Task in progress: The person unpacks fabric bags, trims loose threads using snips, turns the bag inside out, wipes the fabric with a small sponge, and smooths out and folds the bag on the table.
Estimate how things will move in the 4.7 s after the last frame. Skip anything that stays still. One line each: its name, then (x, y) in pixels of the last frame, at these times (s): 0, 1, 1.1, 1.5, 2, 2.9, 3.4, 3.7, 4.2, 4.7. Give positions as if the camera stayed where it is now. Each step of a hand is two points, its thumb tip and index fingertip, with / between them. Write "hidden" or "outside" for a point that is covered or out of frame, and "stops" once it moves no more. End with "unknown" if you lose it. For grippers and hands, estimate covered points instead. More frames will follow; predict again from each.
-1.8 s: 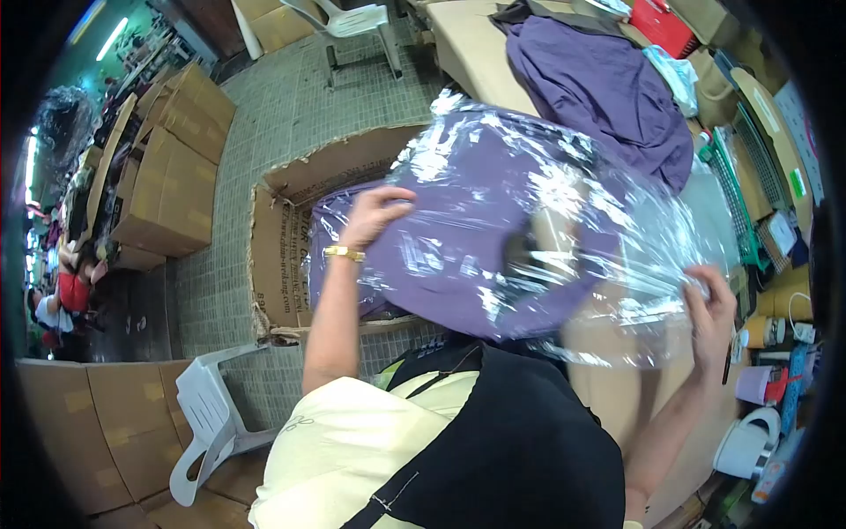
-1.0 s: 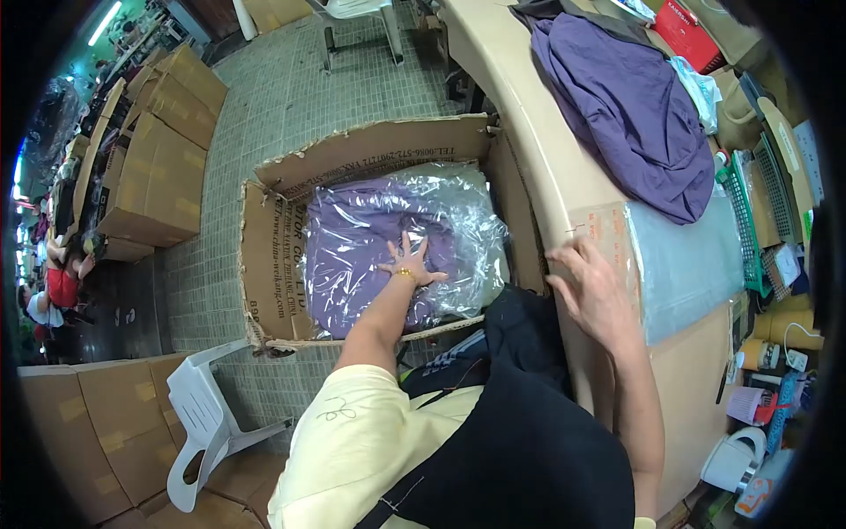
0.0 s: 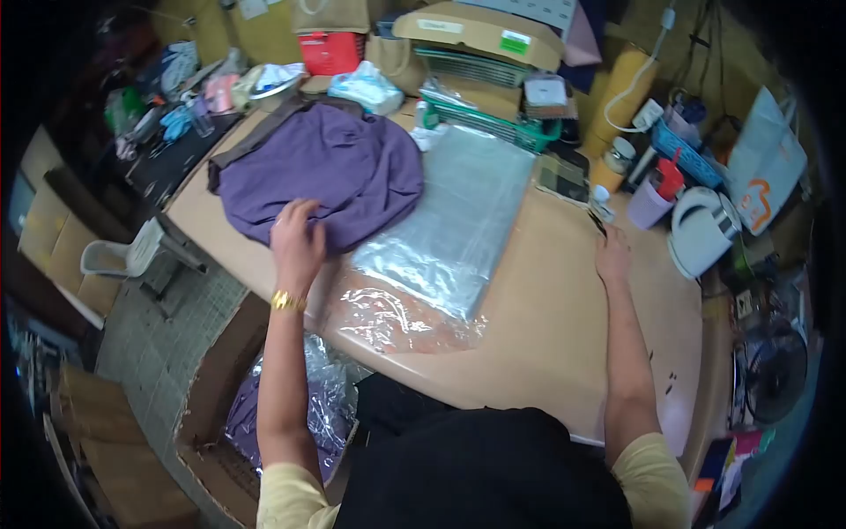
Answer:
purple fabric bag with gray lining: (321, 172) (466, 279) (484, 291) (545, 303) (533, 302) (525, 304) (560, 315) (549, 319) (566, 323) (566, 325)
black thread snips: (599, 224) (618, 244) (558, 285) hidden hidden (510, 199) (518, 249) (530, 248) (569, 237) (597, 241)
left hand: (318, 219)/(314, 203) (515, 343)/(510, 297) (530, 363)/(528, 316) (518, 386)/(525, 338) (515, 384)/(523, 339) (514, 382)/(521, 338) (500, 333)/(500, 313) (491, 218)/(475, 221) (524, 266)/(530, 256) (521, 267)/(526, 250)
right hand: (600, 237)/(606, 224) (599, 252)/(585, 268) (553, 290)/(547, 280) (617, 280)/(616, 274) (492, 199)/(510, 178) (493, 204)/(500, 203) (508, 242)/(512, 233) (513, 236)/(516, 233) (539, 243)/(530, 235) (562, 241)/(559, 234)

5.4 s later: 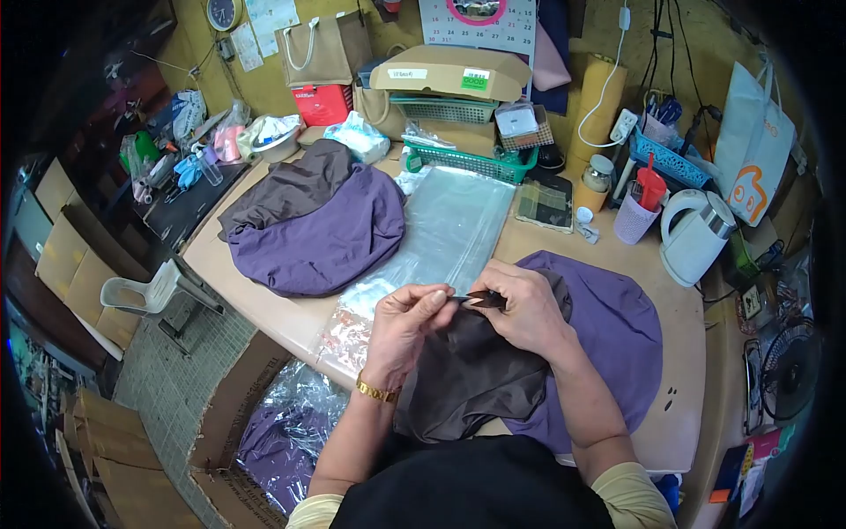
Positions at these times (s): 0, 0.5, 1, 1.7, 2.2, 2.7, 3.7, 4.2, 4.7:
purple fabric bag with gray lining: (535, 357) (530, 354) (536, 354) (527, 355) (527, 341) (528, 339) (509, 341) (507, 346) (493, 346)
black thread snips: (484, 299) (467, 294) (469, 292) (533, 252) (564, 230) (582, 228) (475, 317) (470, 318) (427, 315)
left hand: (442, 295)/(448, 292) (426, 286)/(441, 300) (435, 291)/(448, 305) (367, 275)/(380, 258) (445, 304)/(432, 312) (436, 293)/(414, 250) (332, 300)/(336, 320) (388, 315)/(389, 326) (391, 312)/(396, 324)
right hand: (473, 301)/(478, 290) (476, 309)/(470, 281) (475, 304)/(485, 299) (503, 367)/(479, 334) (541, 230)/(541, 227) (561, 220)/(560, 216) (454, 313)/(460, 313) (451, 319)/(454, 316) (430, 322)/(425, 307)

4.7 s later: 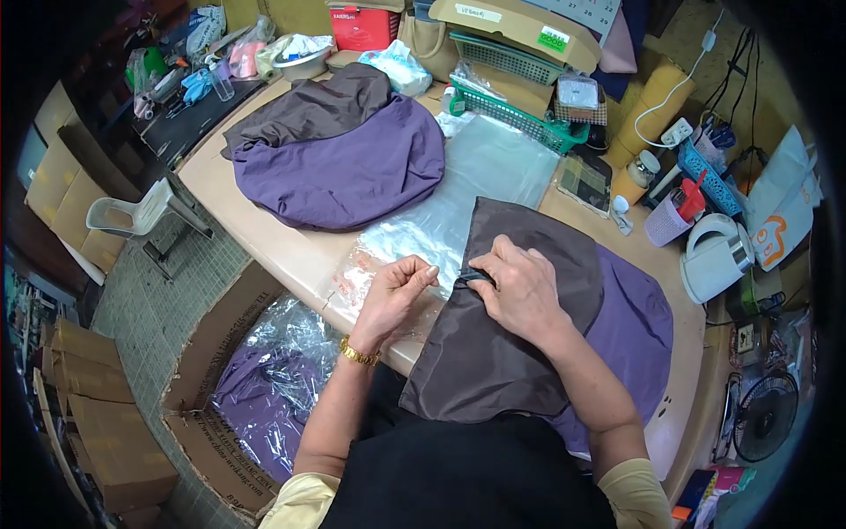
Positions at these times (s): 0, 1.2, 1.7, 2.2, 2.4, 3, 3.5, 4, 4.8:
purple fabric bag with gray lining: (545, 324) (548, 320) (553, 319) (542, 318) (545, 318) (547, 318) (545, 315) (545, 315) (575, 284)
black thread snips: (476, 276) (510, 265) (522, 261) (508, 263) (508, 264) (505, 267) (488, 268) (471, 273) (494, 290)
left hand: (433, 265)/(435, 280) (482, 267)/(468, 251) (454, 256)/(456, 269) (462, 261)/(445, 242) (464, 266)/(455, 267) (468, 267)/(455, 256) (448, 259)/(446, 269) (449, 260)/(443, 269) (380, 289)/(379, 299)
right hand: (477, 284)/(476, 267) (502, 258)/(510, 255) (508, 252)/(518, 253) (497, 258)/(505, 247) (497, 258)/(503, 253) (489, 263)/(504, 243) (485, 272)/(483, 252) (471, 276)/(479, 262) (522, 231)/(524, 231)

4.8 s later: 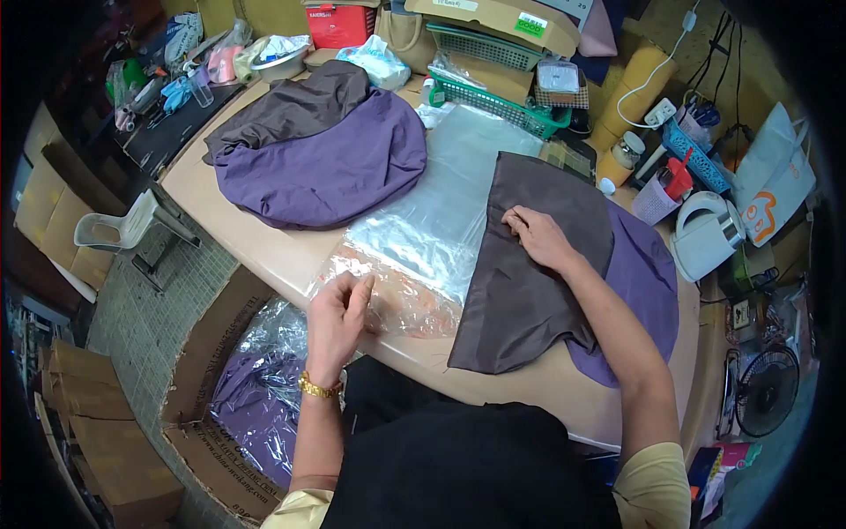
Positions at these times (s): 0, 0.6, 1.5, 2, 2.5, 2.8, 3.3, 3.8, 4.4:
purple fabric bag with gray lining: (566, 267) (578, 273) (586, 272) (588, 271) (579, 272) (579, 271) (586, 272) stops
black thread snips: (484, 278) (501, 290) (526, 291) (493, 295) (529, 278) (490, 322) (519, 299) (491, 290) (485, 303)
left hand: (367, 284)/(367, 294) (478, 320)/(462, 326) (446, 298)/(456, 302) (438, 296)/(459, 294) (380, 291)/(368, 264) (463, 327)/(461, 309) (466, 299)/(467, 284) (451, 291)/(462, 295) (457, 294)/(470, 297)
right hand: (509, 217)/(511, 217) (482, 294)/(478, 276) (508, 282)/(511, 280) (489, 307)/(498, 271) (512, 263)/(512, 258) (468, 323)/(476, 320) (495, 290)/(506, 289) (492, 298)/(505, 277) (495, 309)/(506, 312)

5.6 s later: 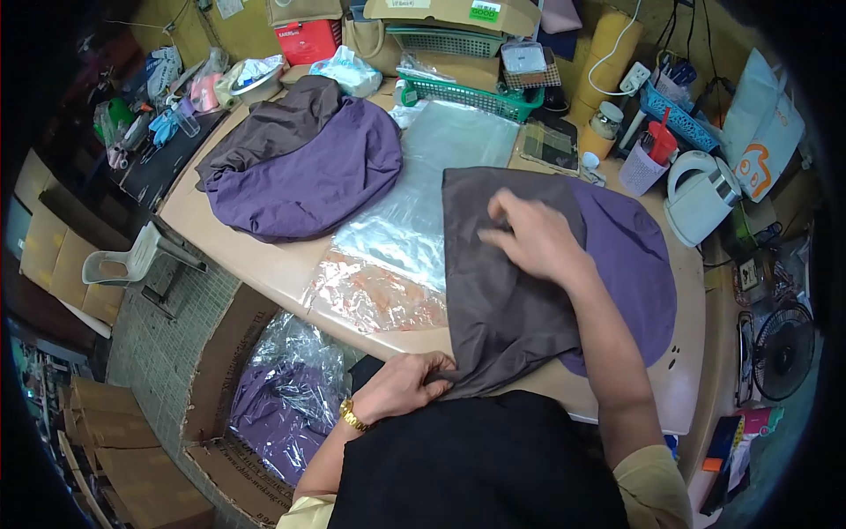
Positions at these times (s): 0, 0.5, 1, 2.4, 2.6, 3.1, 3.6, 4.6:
purple fabric bag with gray lining: (553, 275) (475, 263) (547, 274) (489, 152) (466, 262) (467, 278) (463, 282) (457, 274)
black thread snips: hidden hidden (578, 193) hidden (636, 232) (615, 238) stops
left hand: (450, 381)/(451, 367) (340, 393)/(330, 376) (507, 402)/(496, 392) (301, 251)/(315, 236) (401, 346)/(413, 336) (465, 347)/(476, 282) (471, 348)/(460, 275) (478, 341)/(467, 278)
right hand: (486, 232)/(499, 212) (466, 95)/(461, 91) (563, 184)/(557, 192) (720, 171)/(710, 153) (621, 237)/(620, 228) (546, 244)/(545, 224) (543, 329)/(550, 320) (509, 235)/(499, 213)

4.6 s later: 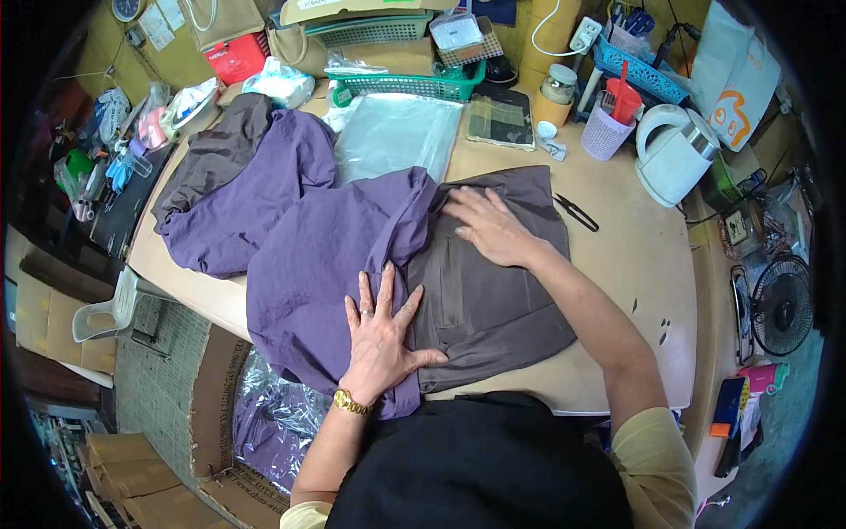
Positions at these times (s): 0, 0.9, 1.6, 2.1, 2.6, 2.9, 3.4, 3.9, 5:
purple fabric bag with gray lining: (407, 284) (395, 297) (366, 292) (388, 304) (389, 311) (386, 314) (376, 295) (508, 210) (490, 338)
left hand: (439, 353)/(417, 289) (448, 305)/(454, 286) (376, 258)/(372, 210) (404, 291)/(381, 279) (402, 303)/(376, 300) (391, 281)/(378, 278) (471, 335)/(464, 333) (506, 404)/(506, 393) (450, 213)/(449, 225)
right hand: (459, 231)/(446, 208) (472, 274)/(464, 278) (476, 298)/(496, 182) (525, 290)/(530, 260) (523, 288)/(517, 258) (489, 318)/(471, 289) unknown

